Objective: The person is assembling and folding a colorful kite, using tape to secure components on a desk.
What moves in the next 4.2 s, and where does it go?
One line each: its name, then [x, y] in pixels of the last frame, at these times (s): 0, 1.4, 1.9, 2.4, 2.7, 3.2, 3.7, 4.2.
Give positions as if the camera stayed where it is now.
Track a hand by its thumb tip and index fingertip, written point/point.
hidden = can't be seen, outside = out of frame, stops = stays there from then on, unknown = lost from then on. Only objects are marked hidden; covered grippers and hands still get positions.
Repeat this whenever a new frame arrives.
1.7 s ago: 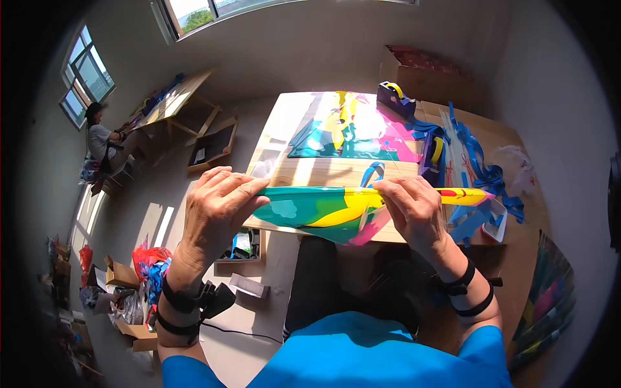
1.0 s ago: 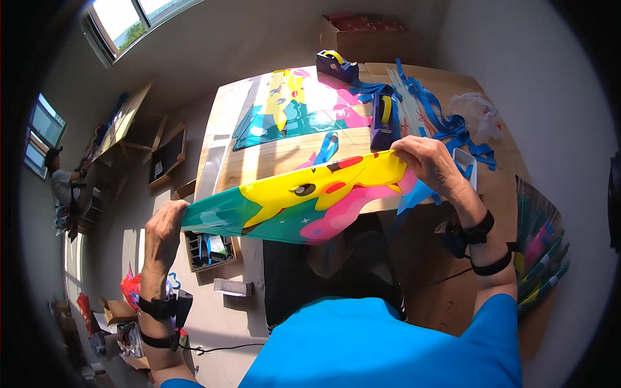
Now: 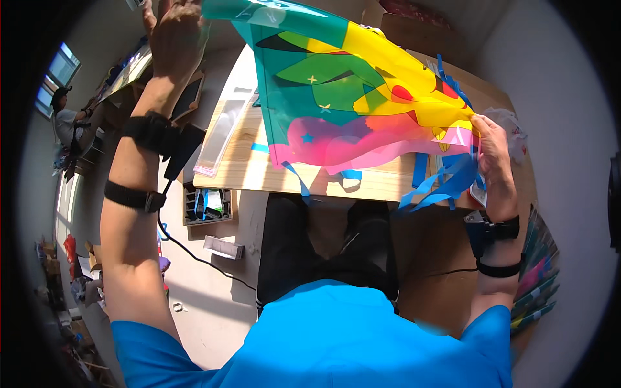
Pikachu kite with blue ribbon tails: [357, 95] [404, 144] [392, 142] [381, 137] [378, 138] stops
left hand: [190, 12]/outside [327, 199]/[320, 192] [333, 184]/[334, 181] [324, 175]/[326, 173] [321, 172]/[323, 175] stops
right hand: [468, 111]/[460, 112] [358, 170]/[358, 163] [349, 166]/[346, 155] [337, 164]/[337, 156] [332, 167]/[333, 160] [328, 168]/[332, 163] [323, 169]/[328, 166] [324, 169]/[326, 165]

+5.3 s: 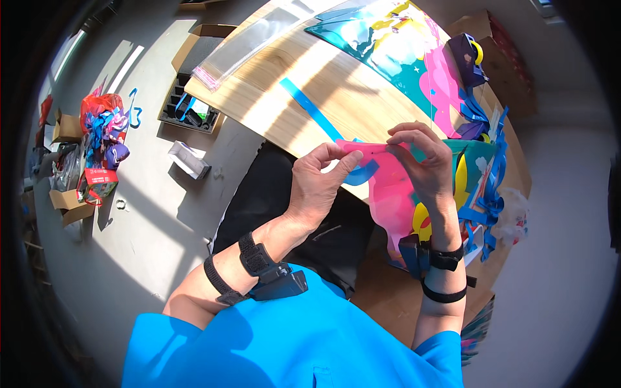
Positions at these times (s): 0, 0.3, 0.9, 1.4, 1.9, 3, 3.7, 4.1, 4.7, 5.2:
Pikachu kite with blue ribbon tails: [454, 184] [410, 199] [408, 226] [421, 229] [410, 236] [390, 247] [389, 250] [406, 233] [412, 229] [419, 234]
left hand: [360, 155]/[360, 155] [350, 164]/[350, 162] [349, 175]/[354, 165] [357, 165]/[361, 163] [358, 160]/[366, 149] [351, 174]/[363, 160] [351, 173]/[362, 161] [339, 162]/[349, 154] [320, 159]/[326, 145] [342, 171]/[364, 126]
right hand: [388, 151]/[391, 141] [399, 152]/[406, 139] [358, 169]/[372, 143] [397, 160]/[400, 147] [393, 167]/[409, 155] [374, 178]/[387, 146] [368, 180]/[385, 148] [382, 165]/[418, 119] [352, 172]/[351, 154] [380, 180]/[384, 170]

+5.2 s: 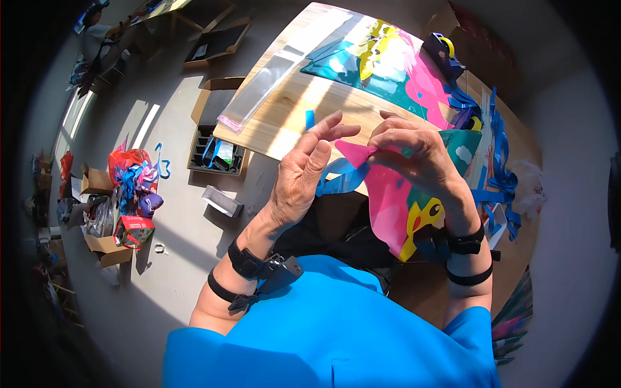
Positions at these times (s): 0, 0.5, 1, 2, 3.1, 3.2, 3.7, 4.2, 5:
Pikachu kite with blue ribbon tails: [412, 194] [460, 171] [449, 206] [481, 188] [374, 190] [375, 191] [389, 180] [456, 145] [432, 22]
left hand: [335, 149]/[349, 125] [433, 236]/[435, 172] [406, 207]/[400, 152] [364, 168]/[349, 110] [263, 185]/[264, 189] [262, 185]/[263, 190] [258, 185]/[256, 186] [418, 91]/[443, 53] outside
right hand: [372, 160]/[371, 152] [463, 179]/[469, 177] [425, 147]/[433, 134] [404, 146]/[403, 139] [414, 211]/[419, 214] [413, 210]/[416, 213] [445, 199]/[448, 197] [507, 136]/[513, 134] [399, 170]/[423, 139]

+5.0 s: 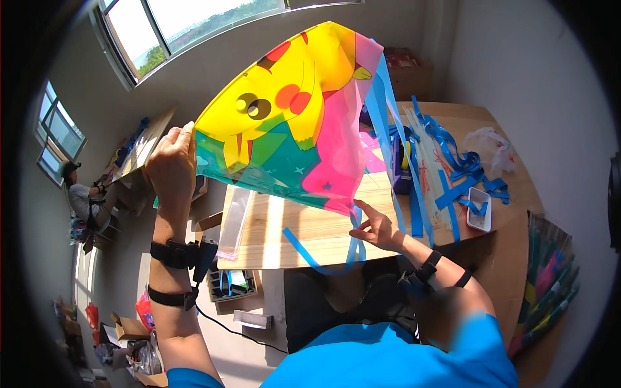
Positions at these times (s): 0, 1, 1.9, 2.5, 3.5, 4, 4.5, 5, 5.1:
Pikachu kite with blue ribbon tails: [291, 121] [312, 227] [314, 218] [324, 208] [323, 219] [321, 226] [321, 222] stops
left hand: [188, 129]/[185, 121] [291, 269]/[290, 267] [277, 271]/[281, 261] [298, 255]/[300, 245] [296, 277]/[278, 261] [261, 265]/[258, 267] [260, 267]/[259, 271] [281, 273]/[282, 257] [283, 274]/[284, 257]
right hand: [351, 231]/[357, 196] [387, 259]/[389, 258] [424, 186]/[421, 183] [502, 198]/[498, 205] [345, 271]/[336, 253] [336, 251]/[335, 238] [322, 256]/[320, 244] [323, 254]/[325, 249] [322, 254]/[325, 249]

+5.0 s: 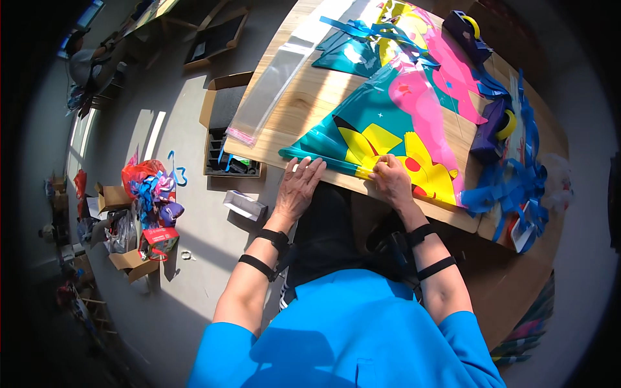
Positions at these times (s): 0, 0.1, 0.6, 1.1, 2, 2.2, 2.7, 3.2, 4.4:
Pikachu kite with blue ribbon tails: [388, 136] [388, 137] [387, 136] [389, 135] [396, 137] [395, 134] [401, 134] [403, 136] [396, 134]
left hand: [312, 179]/[322, 161] [314, 181]/[324, 162] [312, 189]/[325, 168] [315, 187]/[328, 165] [401, 216]/[411, 186] [396, 219]/[405, 187] [393, 221]/[404, 186] [391, 220]/[404, 186] [386, 221]/[402, 185]
right hand: [371, 176]/[377, 172] [370, 177]/[377, 173] [380, 154]/[402, 132] [365, 191]/[375, 162] [432, 203]/[453, 193] [464, 205]/[473, 209] [467, 192]/[468, 184] [529, 205]/[526, 195] [476, 198]/[473, 201]

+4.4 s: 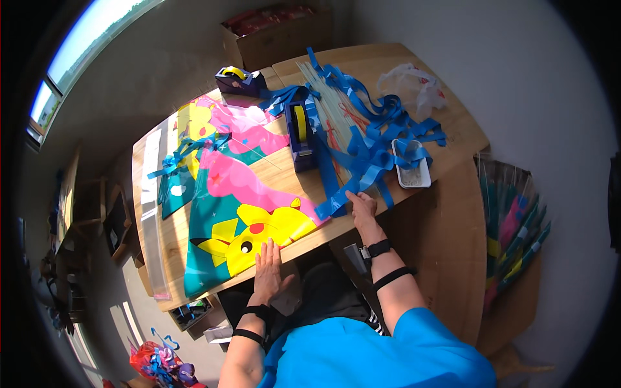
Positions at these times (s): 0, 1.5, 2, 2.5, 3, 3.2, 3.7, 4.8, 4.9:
Pikachu kite with blue ribbon tails: [238, 218] [226, 225] [223, 218] [225, 223] [225, 225] [226, 224] stops
left hand: [292, 277]/[276, 245] [296, 269]/[275, 239] [259, 253]/[226, 244] [251, 248]/[218, 242] [244, 250]/[221, 241] [241, 251]/[220, 243] [238, 262]/[223, 247] [236, 266]/[230, 253] [238, 264]/[230, 252]
right hand: [346, 191]/[347, 195] [247, 168]/[241, 166] [216, 234]/[215, 235] [229, 239]/[227, 235] [261, 222]/[264, 212] [286, 212]/[289, 203] [305, 211]/[309, 203] [311, 192]/[305, 196] [316, 192]/[312, 195]

